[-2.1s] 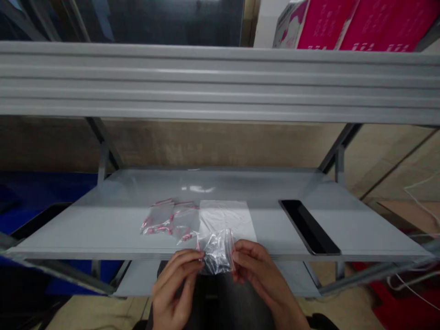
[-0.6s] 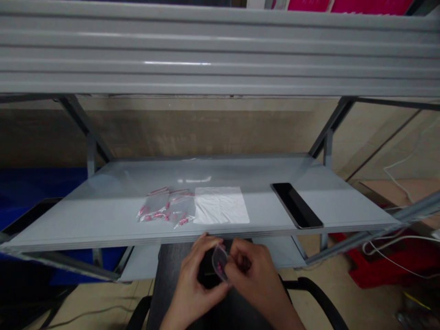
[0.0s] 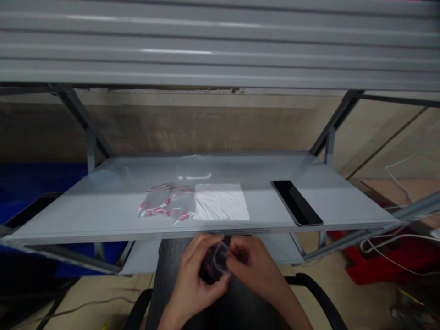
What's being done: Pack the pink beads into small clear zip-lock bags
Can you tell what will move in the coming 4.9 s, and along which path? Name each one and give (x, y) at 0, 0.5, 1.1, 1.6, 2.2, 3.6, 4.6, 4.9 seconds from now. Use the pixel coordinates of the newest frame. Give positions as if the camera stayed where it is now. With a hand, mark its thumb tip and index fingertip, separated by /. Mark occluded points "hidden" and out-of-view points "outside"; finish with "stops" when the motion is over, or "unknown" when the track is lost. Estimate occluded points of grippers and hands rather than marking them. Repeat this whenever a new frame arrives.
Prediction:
small clear zip-lock bag: (218, 259) (222, 255) (218, 188) (221, 189) (224, 190) (226, 244) (229, 253) (229, 255)
left hand: (222, 267)/(226, 242) (223, 265)/(224, 239) (220, 198)/(223, 184) (218, 199)/(220, 187) (221, 202)/(224, 189) (216, 225)/(217, 234) (224, 246)/(225, 252) (222, 246)/(225, 252)
right hand: (229, 257)/(232, 265) (232, 249)/(238, 263) (234, 183)/(227, 183) (234, 182)/(224, 183) (232, 183)/(222, 184) (237, 230)/(238, 237) (228, 245)/(228, 245) (233, 239)/(229, 250)

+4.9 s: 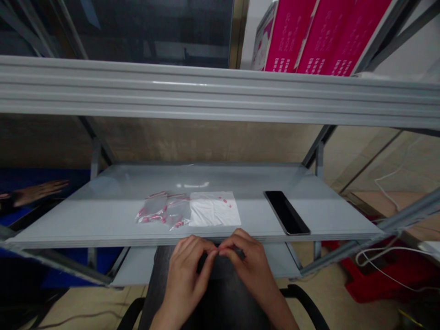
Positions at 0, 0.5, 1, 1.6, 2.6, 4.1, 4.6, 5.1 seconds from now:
small clear zip-lock bag: (218, 258) (216, 254) (215, 252) (249, 210) stops
small clear zip-lock bag: (179, 211) (179, 211) (179, 211) (179, 211) (174, 209) (215, 262) stops
left hand: (213, 252)/(216, 257) (210, 246)/(212, 252) (209, 239)/(210, 247) (217, 234)/(220, 225) (173, 220)/(176, 218) (219, 253)/(210, 274) (209, 265)/(209, 275) (223, 280)/(214, 237)
right hand: (224, 245)/(219, 255) (232, 240)/(228, 250) (229, 235)/(228, 242) (255, 199)/(249, 199) (183, 224)/(171, 215) (207, 269)/(217, 273) (220, 264)/(221, 272) (223, 260)/(224, 267)

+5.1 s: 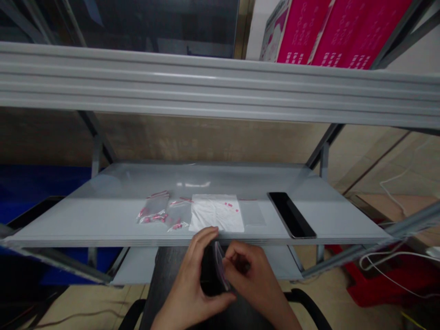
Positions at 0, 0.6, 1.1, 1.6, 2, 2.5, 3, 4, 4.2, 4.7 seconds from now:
small clear zip-lock bag: (220, 266) (213, 266) (210, 271) (213, 202) (218, 201) (220, 202) (220, 202) (224, 237) (229, 250) (228, 259)
left hand: (226, 284)/(218, 240) (227, 286)/(223, 250) (215, 260)/(220, 243) (221, 207)/(221, 196) (220, 210)/(220, 200) (220, 210)/(219, 199) (218, 210)/(220, 200) (225, 239)/(220, 220) (232, 251)/(224, 233) (218, 243)/(216, 251)
right hand: (227, 264)/(228, 271) (232, 271)/(219, 269) (233, 251)/(222, 248) (244, 196)/(236, 194) (233, 194)/(225, 193) (232, 195)/(223, 194) (233, 194)/(224, 194) (228, 244)/(228, 229) (237, 240)/(235, 244) (238, 245)/(236, 253)

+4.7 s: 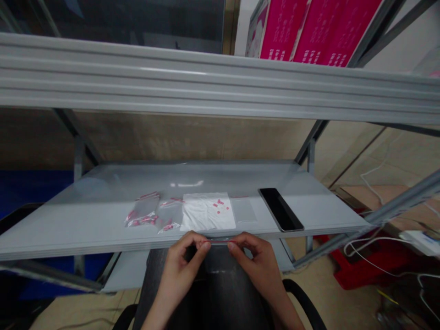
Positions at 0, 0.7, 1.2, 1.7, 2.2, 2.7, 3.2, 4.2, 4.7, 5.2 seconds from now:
small clear zip-lock bag: (219, 257) (232, 258) (235, 264) (232, 240) (242, 206) stops
small clear zip-lock bag: (170, 214) (170, 214) (170, 214) (170, 214) (170, 214) (169, 212) (192, 221) (208, 266) (212, 271) (217, 263)
left hand: (209, 242)/(208, 250) (229, 244)/(235, 247) (226, 242)/(232, 251) (211, 228)/(216, 219) (167, 226)/(169, 221) (166, 226)/(169, 224) (163, 234)/(168, 230) (214, 260)/(210, 280) (210, 268)/(208, 283) (221, 292)/(216, 242)
right hand: (229, 242)/(228, 251) (237, 243)/(236, 254) (241, 247)/(239, 258) (251, 219)/(245, 225) (253, 196)/(247, 191) (173, 228)/(162, 221) (212, 229)/(201, 235) (201, 278)/(213, 280) (214, 276)/(220, 286) (223, 271)/(227, 276)

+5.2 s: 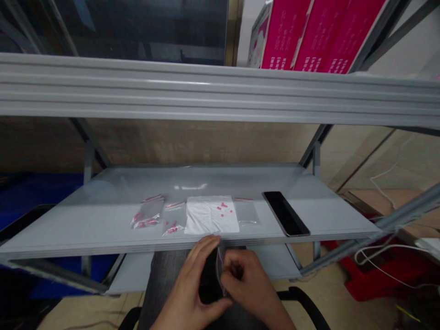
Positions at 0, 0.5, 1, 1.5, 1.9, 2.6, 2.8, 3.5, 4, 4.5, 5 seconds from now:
small clear zip-lock bag: (221, 267) (210, 267) (211, 280) (203, 221) (211, 206) (211, 206) (211, 206) (225, 241) (228, 261) (226, 258) (230, 267)
left hand: (224, 297)/(219, 246) (220, 286)/(217, 253) (211, 271)/(225, 257) (210, 222)/(210, 209) (212, 214)/(212, 201) (212, 213)/(211, 200) (212, 212)/(212, 200) (231, 245)/(218, 224) (218, 238)/(216, 251) (219, 250)/(222, 255) (223, 259)/(227, 264)
right hand: (226, 276)/(230, 281) (228, 263)/(223, 262) (218, 269)/(215, 282) (250, 205)/(238, 205) (227, 195)/(219, 194) (226, 196)/(217, 196) (225, 196)/(217, 196) (235, 230)/(233, 240) (239, 239)/(243, 258) (229, 249)/(225, 242) (237, 255)/(234, 263)

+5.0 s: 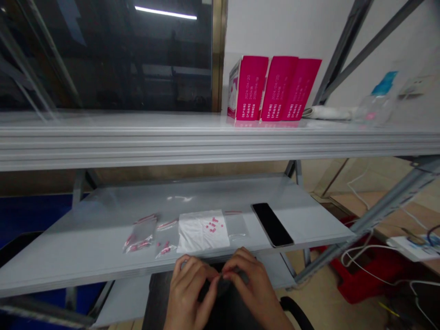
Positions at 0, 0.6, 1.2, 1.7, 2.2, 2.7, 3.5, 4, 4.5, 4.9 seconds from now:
small clear zip-lock bag: (221, 284) (219, 274) (213, 266) (238, 235) (235, 225) stops
small clear zip-lock bag: (167, 237) (167, 237) (167, 237) (167, 237) (167, 237) (180, 242) (214, 286) (209, 291) (207, 290) (208, 280)
left hand: (214, 278)/(218, 282) (211, 269)/(214, 275) (204, 258)/(205, 265) (191, 252)/(191, 242) (168, 262)/(167, 248) (157, 267)/(165, 258) (188, 284)/(194, 288) (210, 281)/(213, 306) (207, 286)/(207, 307) (200, 286)/(197, 304)
right hand: (227, 271)/(225, 280) (228, 262)/(224, 266) (219, 257)/(217, 254) (238, 222)/(238, 219) (207, 233)/(199, 227) (198, 249)/(193, 254) (209, 285)/(213, 288) (207, 292)/(208, 301) (209, 289)/(207, 297) (221, 280)/(218, 288)

